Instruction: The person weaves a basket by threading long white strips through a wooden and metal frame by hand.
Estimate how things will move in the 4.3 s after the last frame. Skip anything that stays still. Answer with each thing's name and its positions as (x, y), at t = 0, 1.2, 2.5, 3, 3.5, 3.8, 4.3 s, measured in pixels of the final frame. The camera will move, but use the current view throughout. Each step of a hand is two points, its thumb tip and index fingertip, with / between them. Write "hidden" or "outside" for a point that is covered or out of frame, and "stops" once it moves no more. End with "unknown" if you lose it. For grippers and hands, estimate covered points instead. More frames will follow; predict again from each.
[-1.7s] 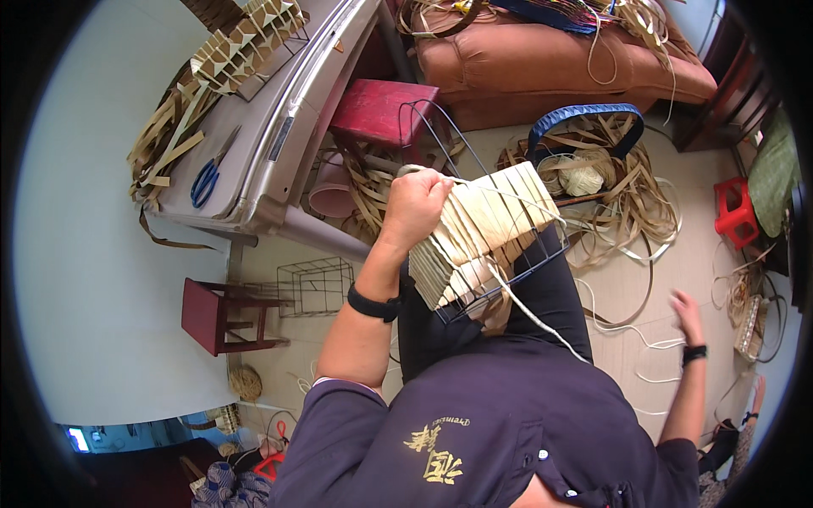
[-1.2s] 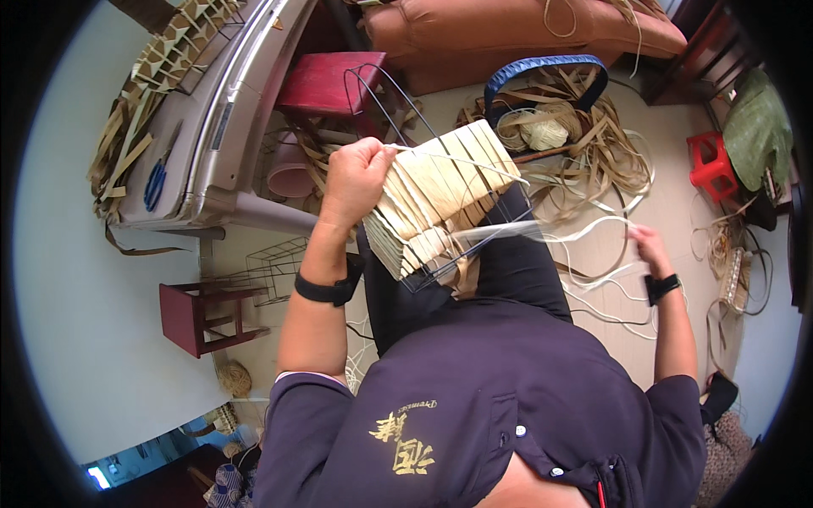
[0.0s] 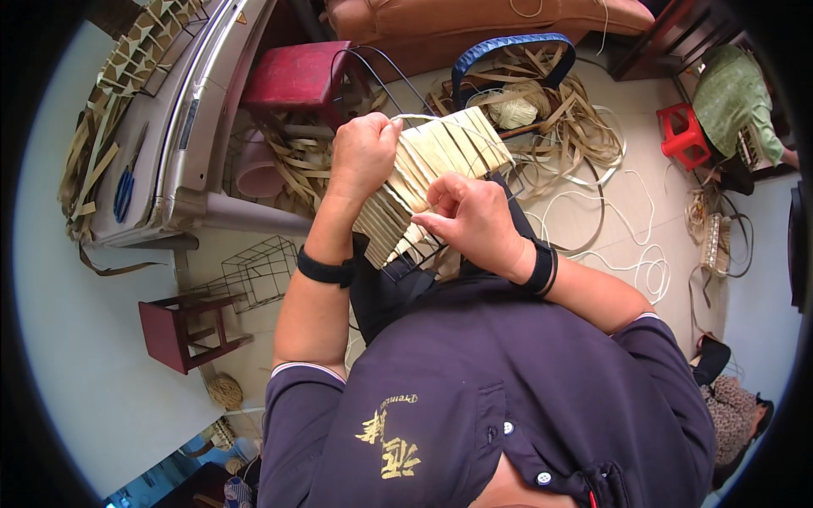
wire-frame basket woven with tan strips: (429, 180) (430, 180) (422, 196) (446, 177) (453, 172) stops
long white cord: (413, 171) (399, 174) (445, 183) (484, 155) (488, 153) (488, 156) (490, 161)
left hand: (398, 119)/(388, 135) (383, 126)/(385, 142) (378, 175)/(390, 187) (432, 215)/(436, 206) (430, 228)/(444, 223) (449, 236)/(448, 229) (460, 231)/(465, 226)
right hand: (418, 219)/(435, 204) (451, 238)/(452, 229) (399, 218)/(393, 186) (414, 211)/(405, 184) (449, 257)/(429, 256) (457, 266)/(430, 263) (456, 243)/(446, 256)

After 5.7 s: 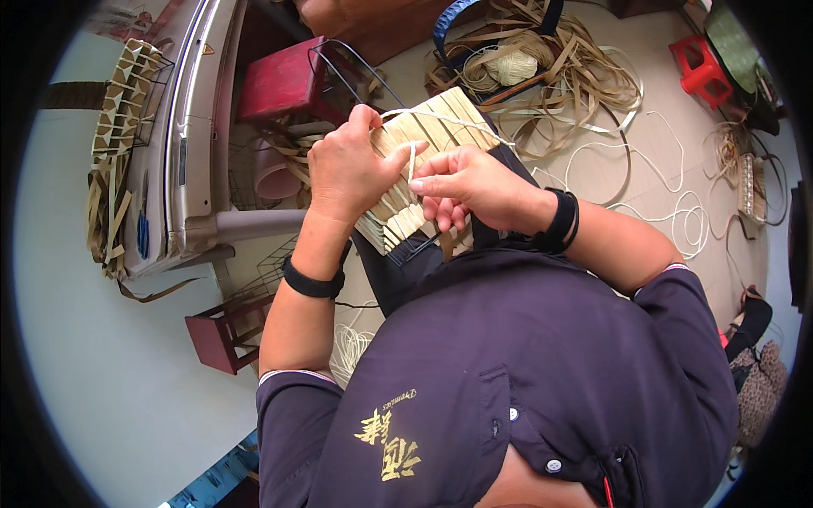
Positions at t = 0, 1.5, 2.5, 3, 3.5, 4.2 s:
wire-frame basket woven with tan strips: (426, 163) (416, 153) (404, 165) (399, 169) (405, 177) (407, 168)
long white cord: (413, 165) (539, 179) (424, 134) (452, 225) (464, 226) (466, 221)
left hand: (414, 142)/(374, 127) (361, 122)/(352, 128) (359, 144)/(362, 153) (346, 135)/(349, 149) (345, 136)/(345, 141) (359, 125)/(360, 129)
right hand: (414, 182)/(415, 195) (695, 34)/(688, 9) (413, 209)/(396, 201) (417, 163)/(402, 145) (365, 148)/(366, 142) (394, 135)/(364, 137)

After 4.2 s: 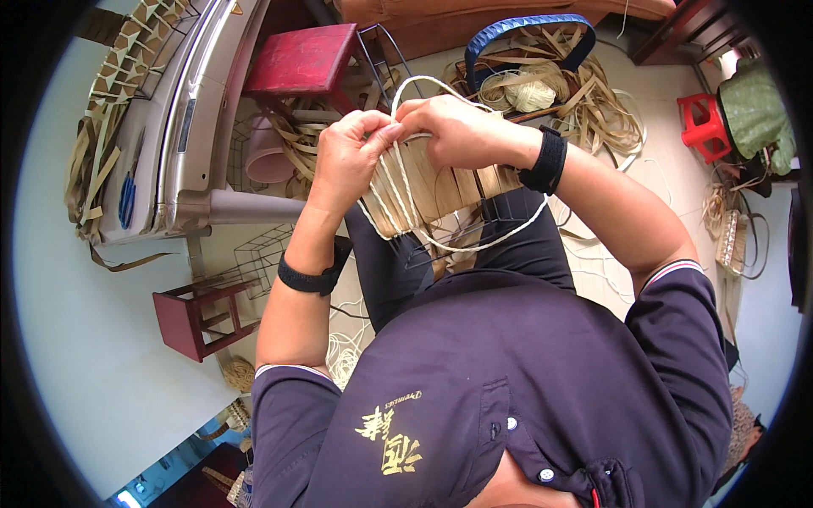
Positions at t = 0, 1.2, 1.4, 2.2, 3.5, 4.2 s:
wire-frame basket woven with tan strips: (438, 182) (430, 171) (427, 171) (426, 176) (425, 175) (422, 181)
long white cord: (489, 244) (369, 128) (386, 177) (414, 181) (407, 178) (458, 178)
left hand: (398, 127)/(396, 131) (343, 199)/(355, 213) (371, 251)/(374, 262) (403, 253)/(400, 247) (366, 233)/(386, 222) (412, 242)/(419, 232)
right hand: (433, 146)/(400, 141) (452, 235)/(431, 218) (444, 234)/(427, 220) (441, 251)/(425, 237) (447, 255)/(440, 248) (460, 268)/(444, 265)

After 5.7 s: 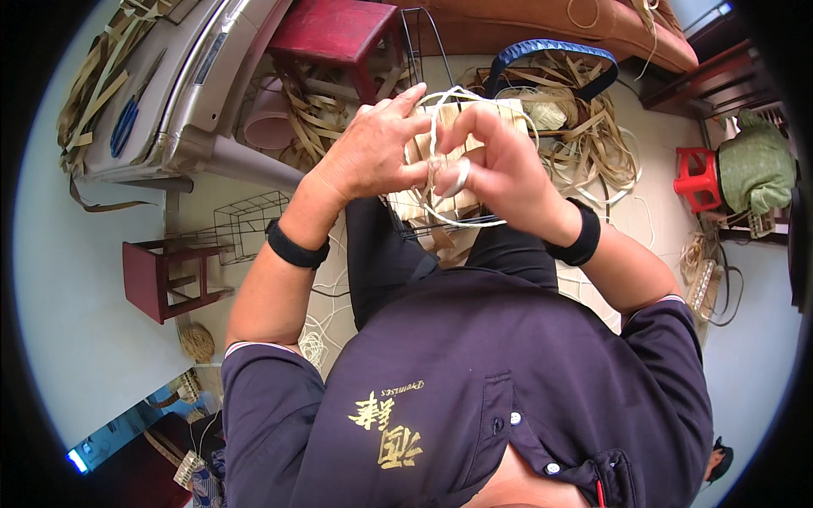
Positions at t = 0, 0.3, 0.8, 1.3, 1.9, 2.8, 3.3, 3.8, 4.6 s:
wire-frame basket woven with tan strips: (447, 163) (450, 166) (464, 164) (456, 169) (455, 168) (451, 171) (459, 175) (470, 171) (460, 169)
long white cord: (434, 140) (454, 148) (511, 86) (494, 119) (653, 180) (533, 187) (459, 125) (597, 192) (618, 171)
left hand: (433, 162)/(436, 126) (424, 146)/(437, 140) (418, 133)/(431, 126) (411, 133)/(416, 123) (414, 132)/(417, 124) (413, 126)/(413, 121) (424, 139)/(430, 129) (423, 124)/(429, 115) (417, 117)/(425, 114)
right hand: (445, 165)/(450, 158) (513, 151)/(476, 177) (637, 71)/(572, 50) (542, 130)/(538, 131) (765, 252)/(758, 258) (557, 209)/(553, 194) (481, 115)/(479, 108) (724, 155)/(707, 166) unknown

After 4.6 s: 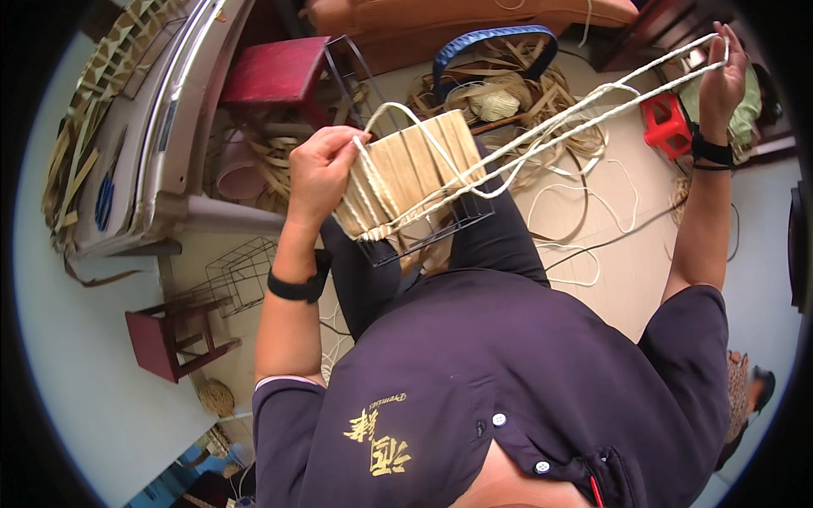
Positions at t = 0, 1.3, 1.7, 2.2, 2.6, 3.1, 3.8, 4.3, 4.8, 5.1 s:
long white cord: (559, 137) (502, 237) (405, 247) (410, 252) (472, 269) (552, 227) (413, 253) (502, 261) (416, 252) (463, 237)
right hand: (721, 39)/(722, 29) (544, 146)/(540, 145) (439, 263)/(442, 252) (448, 260)/(449, 252) (535, 291)/(531, 284) (753, 229)/(750, 221) (439, 264)/(443, 271) (639, 281)/(641, 282) (454, 266)/(451, 255) (535, 240)/(540, 242)

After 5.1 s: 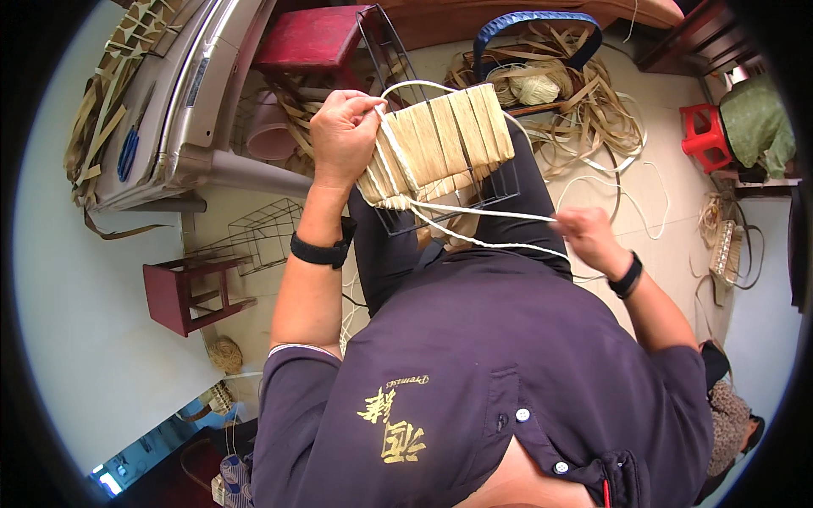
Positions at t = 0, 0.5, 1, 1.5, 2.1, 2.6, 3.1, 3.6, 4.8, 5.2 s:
long white cord: (489, 213) (498, 246) (502, 212) (496, 236) (531, 213) (494, 235) (528, 212) (499, 227) (399, 156) (450, 142)
left hand: (379, 105)/(381, 98) (386, 101)/(388, 94) (379, 106)/(381, 99) (385, 102)/(388, 95) (384, 102)/(386, 96) (381, 101)/(384, 95) (385, 103)/(386, 96) (388, 101)/(389, 95) (386, 99)/(388, 96) (399, 106)/(399, 102)
right hand: (563, 227)/(568, 230) (646, 232)/(641, 225) (585, 226)/(590, 229) (651, 224)/(646, 217) (650, 242)/(650, 242) (631, 212)/(623, 198) (646, 237)/(642, 235) (673, 224)/(671, 214) (410, 170)/(402, 151) (496, 197)/(489, 199)

